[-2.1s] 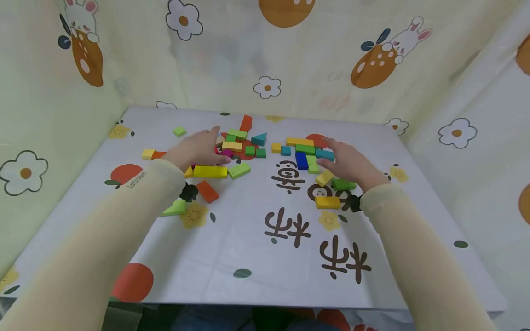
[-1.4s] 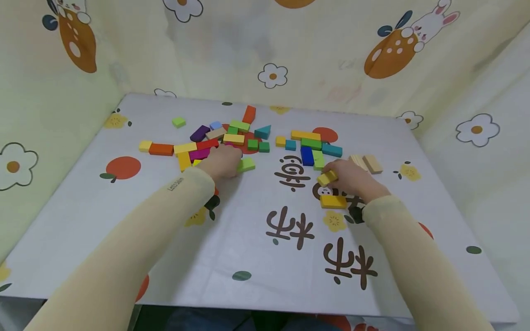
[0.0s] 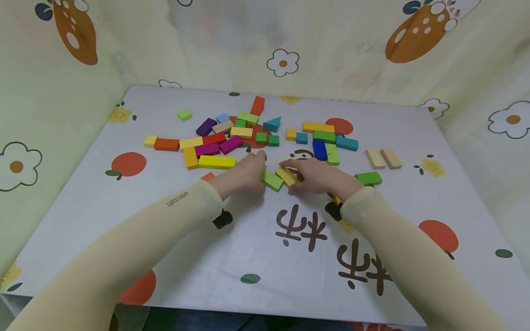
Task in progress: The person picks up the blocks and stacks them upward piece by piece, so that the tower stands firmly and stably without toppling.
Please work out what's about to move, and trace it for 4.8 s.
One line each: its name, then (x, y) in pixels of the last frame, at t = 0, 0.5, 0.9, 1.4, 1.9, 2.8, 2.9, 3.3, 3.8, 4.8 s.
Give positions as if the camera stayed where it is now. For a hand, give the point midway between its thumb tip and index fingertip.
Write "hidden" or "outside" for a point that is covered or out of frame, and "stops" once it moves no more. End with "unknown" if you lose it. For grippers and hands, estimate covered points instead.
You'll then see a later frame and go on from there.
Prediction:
red-orange rectangular block: (207, 177) (207, 177) (207, 177) (207, 177) (207, 177) (219, 189) (226, 190) (236, 191) (253, 181) (260, 181)
golden yellow rectangular block: (336, 200) (336, 200) (336, 200) (336, 200) (346, 200) (345, 202) (341, 203) (329, 203) (303, 185) (297, 184)
left hand: (277, 174) (282, 178) (282, 180) (274, 168) (233, 164) (231, 189) (238, 190) (247, 190) (262, 180) (269, 181)
right hand: (292, 176) (297, 181) (294, 182) (302, 176) (350, 190) (345, 203) (341, 203) (334, 202) (311, 185) (306, 184)

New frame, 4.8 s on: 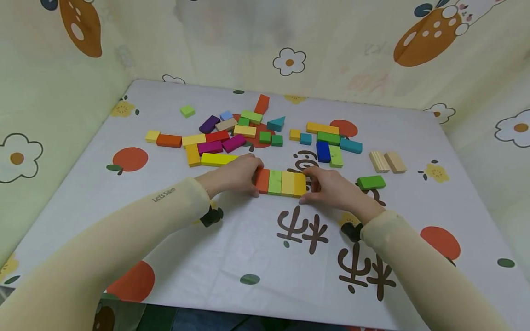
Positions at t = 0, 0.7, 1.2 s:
left hand: (271, 181) (239, 152) (262, 152)
right hand: (308, 186) (334, 162) (336, 156)

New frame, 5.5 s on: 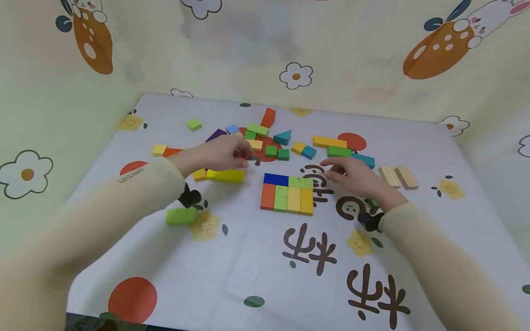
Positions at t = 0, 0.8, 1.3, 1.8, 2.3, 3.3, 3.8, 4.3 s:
light green rectangular block: (181, 216) (181, 216) (184, 217) (241, 218) (268, 217) (273, 216) stops
green rectangular block: hidden (381, 199) (379, 203) (338, 226) (310, 223) (300, 218) stops
left hand: (259, 165) (186, 220) (189, 218) (242, 218) (268, 217) (271, 216) (272, 216) (253, 192)
right hand: (329, 171) (395, 198) (392, 204) (352, 225) (327, 225) (320, 219) (321, 220) (331, 212)

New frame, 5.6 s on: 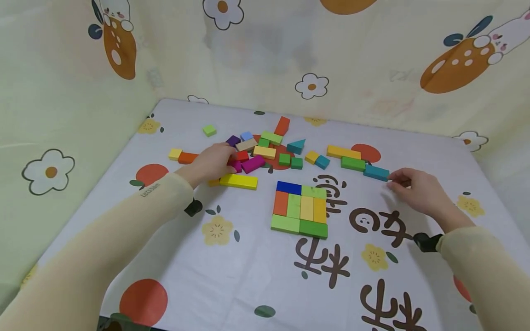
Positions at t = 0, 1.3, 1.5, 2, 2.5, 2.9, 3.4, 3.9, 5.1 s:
magenta rectangular block: (253, 164) (255, 165) (257, 168) (258, 169) (274, 154) (354, 191) (356, 204) (353, 201) (351, 204)
left hand: (246, 166) (248, 168) (247, 168) (244, 168) (244, 169) (250, 178) (255, 189) (245, 188) (247, 191)
right hand: (390, 180) (260, 169) (263, 170) (267, 169) (286, 158) (358, 194) (362, 206) (359, 204) (345, 154)

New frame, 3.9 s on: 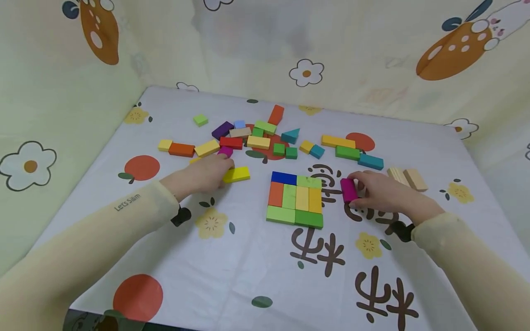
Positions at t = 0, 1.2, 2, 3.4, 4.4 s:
long bright yellow block: (235, 175) (227, 180) (254, 188) (233, 203) (236, 200)
long golden yellow block: (338, 142) (331, 140) (349, 184) (301, 181) (299, 188)
left hand: (239, 179) (241, 181) (269, 190) (291, 181) (260, 191)
right hand: (354, 193) (340, 143) (341, 169) (317, 182) (326, 184)

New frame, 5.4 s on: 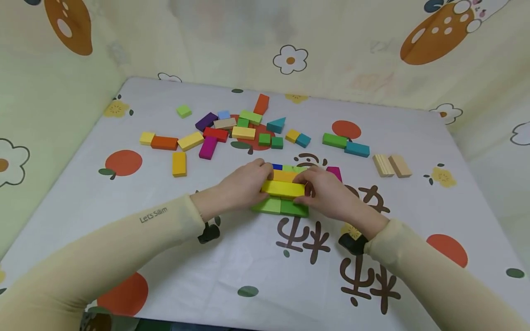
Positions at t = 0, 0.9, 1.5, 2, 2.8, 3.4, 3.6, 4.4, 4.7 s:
magenta rectangular block: (334, 173) (334, 173) (334, 173) (334, 173) (334, 173) (329, 178) (323, 175) (298, 184) (296, 184)
golden yellow rectangular block: (179, 164) (179, 164) (179, 164) (179, 164) (179, 164) (181, 165) (209, 165) (272, 179) (271, 179)
left hand: (279, 186) (276, 182) (276, 182) (276, 182) (197, 175) (193, 165) (220, 169) (280, 179) (279, 179)
right hand: (302, 191) (304, 184) (304, 184) (304, 184) (349, 173) (341, 180) (334, 179) (306, 183) (305, 184)

